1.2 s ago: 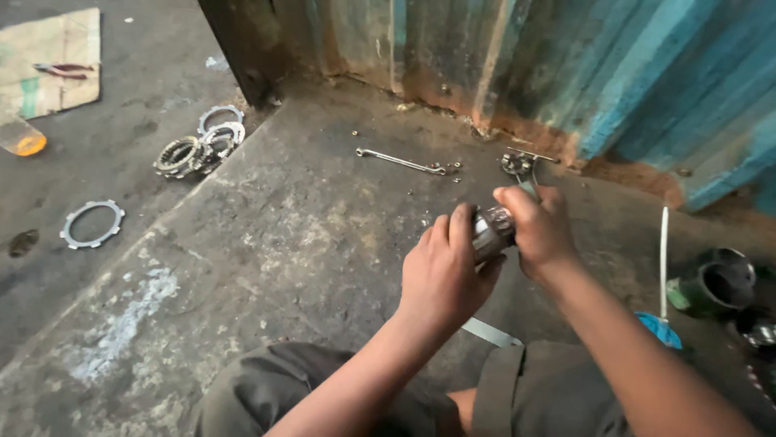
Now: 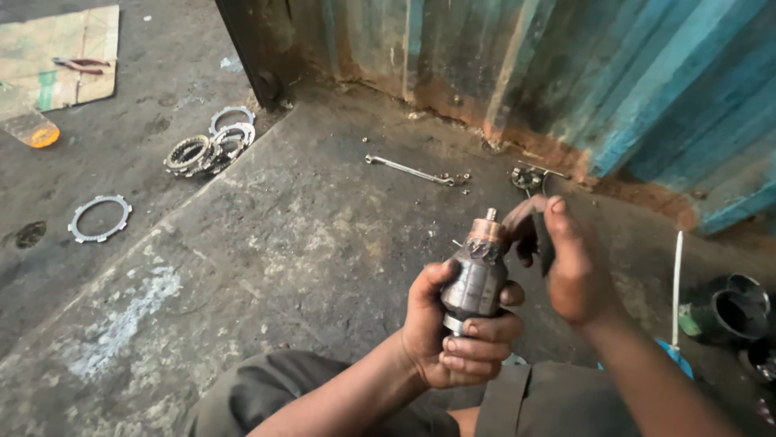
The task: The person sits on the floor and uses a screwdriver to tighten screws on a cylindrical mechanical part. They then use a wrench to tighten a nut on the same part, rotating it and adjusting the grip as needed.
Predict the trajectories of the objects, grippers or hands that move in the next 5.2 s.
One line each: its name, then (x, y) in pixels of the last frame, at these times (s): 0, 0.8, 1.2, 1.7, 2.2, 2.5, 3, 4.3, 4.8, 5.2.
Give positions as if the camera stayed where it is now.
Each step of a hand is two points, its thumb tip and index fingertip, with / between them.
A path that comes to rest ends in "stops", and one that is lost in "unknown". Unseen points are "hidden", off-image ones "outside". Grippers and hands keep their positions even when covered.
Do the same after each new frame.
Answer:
cylindrical metal motor armature: (475, 279) (487, 284) (473, 282) (464, 274) (464, 281) (440, 261) (441, 262) (447, 272) (464, 275) (455, 271)
grey sandpaper strip: (542, 240) (530, 227) (509, 264) (514, 253) (492, 212) (493, 238) (471, 228) (495, 247) (511, 247) (498, 250)
left hand: (446, 262)/(497, 301) (495, 310)/(492, 303) (502, 315)/(465, 286) (490, 300)/(444, 261) (463, 259)/(478, 277) (468, 286)/(440, 259) (466, 281)/(454, 213) (469, 292)/(466, 240) (482, 302)/(466, 231) (478, 290)/(465, 235)
right hand: (554, 201)/(512, 237) (569, 180)/(506, 228) (519, 240)/(505, 247) (487, 259)/(500, 248) (496, 226)/(487, 210) (482, 258)/(489, 242) (463, 242)/(466, 239) (461, 243)/(478, 251) (473, 236)/(474, 238) (471, 244)/(474, 242)

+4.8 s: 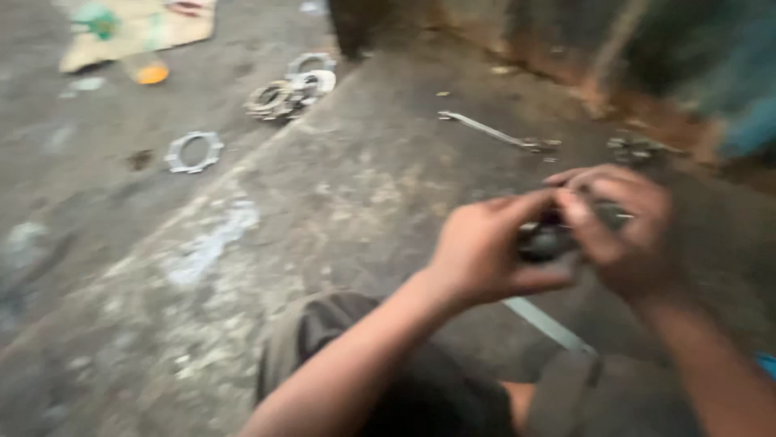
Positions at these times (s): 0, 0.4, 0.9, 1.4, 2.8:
cylindrical metal motor armature: (546, 239) (534, 234) (556, 239) (572, 243) (564, 236)
grey sandpaper strip: (610, 214) (590, 217) hidden hidden (612, 210)
left hand: (562, 272)/(557, 189) (559, 258)/(554, 194) (570, 290)/(548, 200) (569, 276)/(575, 210) (558, 262)/(558, 206)
right hand: (564, 196)/(563, 200) (557, 206)/(560, 206) (574, 181)/(567, 199) (597, 195)/(579, 193) (588, 190)/(575, 204)

